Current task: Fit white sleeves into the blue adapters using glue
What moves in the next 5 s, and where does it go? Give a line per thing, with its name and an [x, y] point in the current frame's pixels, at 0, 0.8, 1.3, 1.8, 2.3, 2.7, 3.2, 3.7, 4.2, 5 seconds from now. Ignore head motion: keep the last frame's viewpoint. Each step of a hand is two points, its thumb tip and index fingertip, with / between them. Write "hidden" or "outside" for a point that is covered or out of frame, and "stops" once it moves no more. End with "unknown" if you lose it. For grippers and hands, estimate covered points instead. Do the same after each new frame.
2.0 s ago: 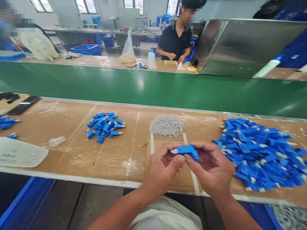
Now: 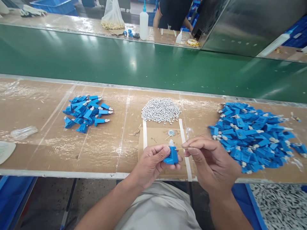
blue adapter with white tip: [171, 155] [166, 154] [153, 151] [151, 151] [152, 150] [152, 149] [163, 144] [166, 152] [166, 154] [171, 156]
thin wooden glue stick: [182, 148] [191, 147] [178, 135] hidden hidden hidden hidden hidden hidden hidden
small white sleeve: hidden hidden hidden hidden [171, 121] [172, 118] [173, 134] [173, 144] [172, 147] [178, 151]
left hand: [172, 146]/[180, 156] [167, 146]/[174, 152] [153, 145]/[158, 147] [149, 143]/[157, 146] [150, 143]/[157, 146] [151, 140]/[158, 143] [162, 135]/[171, 143] [167, 143]/[169, 151] [168, 146]/[169, 153] [173, 146]/[170, 158]
right hand: [190, 148]/[190, 149] [198, 147]/[199, 147] [181, 135]/[180, 136] [170, 123]/[170, 125] [173, 122]/[172, 125] [171, 117]/[173, 122] [175, 132]/[174, 141] [178, 144]/[175, 148] [179, 150]/[171, 152] [179, 150]/[168, 146]

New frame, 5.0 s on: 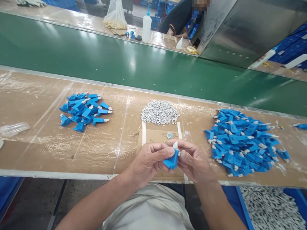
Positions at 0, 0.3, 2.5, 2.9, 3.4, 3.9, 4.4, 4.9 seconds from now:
blue adapter with white tip: hidden hidden [191, 145] [172, 139] [155, 139] [154, 140] stops
left hand: [175, 149]/[171, 160] [174, 149]/[172, 160] [191, 163]/[178, 138] [172, 140]/[173, 137] [158, 136]/[156, 134] stops
right hand: [181, 153]/[169, 148] [175, 151]/[166, 148] [193, 147]/[194, 139] [190, 153]/[190, 139] [174, 152]/[172, 154] [174, 154]/[169, 154] [170, 154]/[165, 156] [169, 151]/[168, 150]

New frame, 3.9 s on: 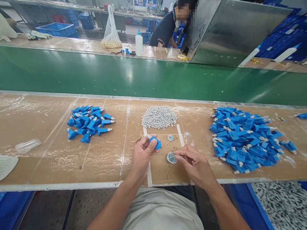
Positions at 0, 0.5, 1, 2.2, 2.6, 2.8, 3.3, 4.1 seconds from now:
blue adapter with white tip: [155, 143] [155, 144] [155, 144] [169, 151] [169, 151] [169, 151] [168, 152] [160, 148]
thin wooden glue stick: [174, 156] hidden hidden [178, 144] [175, 143] [175, 144] [174, 145] [176, 151]
left hand: [157, 138]/[157, 136] [157, 140]/[156, 137] [157, 140]/[157, 138] [169, 145]/[174, 152] [168, 145]/[175, 152] [169, 144]/[174, 152] [169, 146]/[175, 153] [160, 148]/[163, 144]
right hand: [176, 155]/[172, 156] [172, 155]/[168, 157] [171, 153]/[170, 152] [186, 144]/[184, 142] [183, 145]/[180, 143] [182, 145]/[179, 143] [180, 147]/[176, 146] [181, 152]/[177, 148]

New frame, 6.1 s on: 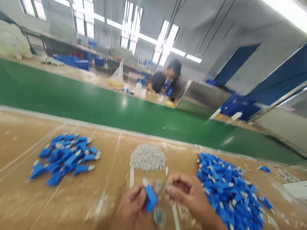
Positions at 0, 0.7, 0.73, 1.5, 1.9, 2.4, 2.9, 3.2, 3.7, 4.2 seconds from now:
blue adapter with white tip: hidden [151, 201] [151, 202] [151, 205] [151, 204] [151, 206] [157, 214] [156, 212] [157, 220] outside
small white sleeve: [167, 189] [154, 193] [154, 194] [155, 196] [155, 196] [156, 199] [162, 206] [161, 204] [159, 211] hidden
right hand: [167, 192]/[167, 191] [154, 195]/[156, 197] [154, 195]/[156, 197] [154, 198]/[158, 201] [155, 197]/[157, 200] [155, 200]/[157, 200] [162, 207]/[156, 193] [164, 206]/[155, 191] [169, 217]/[156, 198] [169, 213]/[159, 204]

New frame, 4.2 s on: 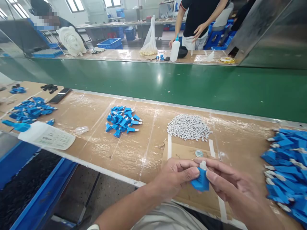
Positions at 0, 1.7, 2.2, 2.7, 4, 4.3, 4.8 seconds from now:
blue adapter with white tip: [201, 179] [118, 113] hidden hidden hidden hidden hidden
blue adapter with white tip: hidden hidden [294, 127] [277, 125] [176, 153] [177, 154] [197, 171]
thin wooden glue stick: hidden hidden hidden hidden [200, 169] [203, 173] [223, 170]
left hand: [199, 168]/[202, 178] [111, 108]/[110, 105] [167, 151]/[176, 142] unknown
right hand: [205, 168]/[194, 160] [241, 185]/[231, 179] [287, 127]/[292, 126] [275, 118]/[272, 126] [202, 169]/[198, 168] [205, 173]/[204, 178] [237, 171]/[234, 171]

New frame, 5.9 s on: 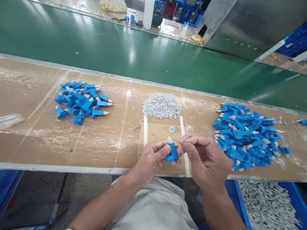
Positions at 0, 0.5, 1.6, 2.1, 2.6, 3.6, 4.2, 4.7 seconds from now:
blue adapter with white tip: [172, 151] [170, 151] [149, 146] [144, 150] [153, 139] [164, 133] stops
small white sleeve: hidden hidden hidden [159, 116] [164, 117] [180, 122] [175, 125] [172, 128]
left hand: [173, 145]/[179, 152] [171, 145]/[177, 151] [149, 140]/[155, 142] [146, 142]/[154, 145] [153, 134]/[162, 133] [167, 125]/[174, 130] unknown
right hand: [186, 145]/[185, 146] [184, 145]/[182, 146] [164, 118]/[160, 120] [164, 116]/[164, 121] unknown

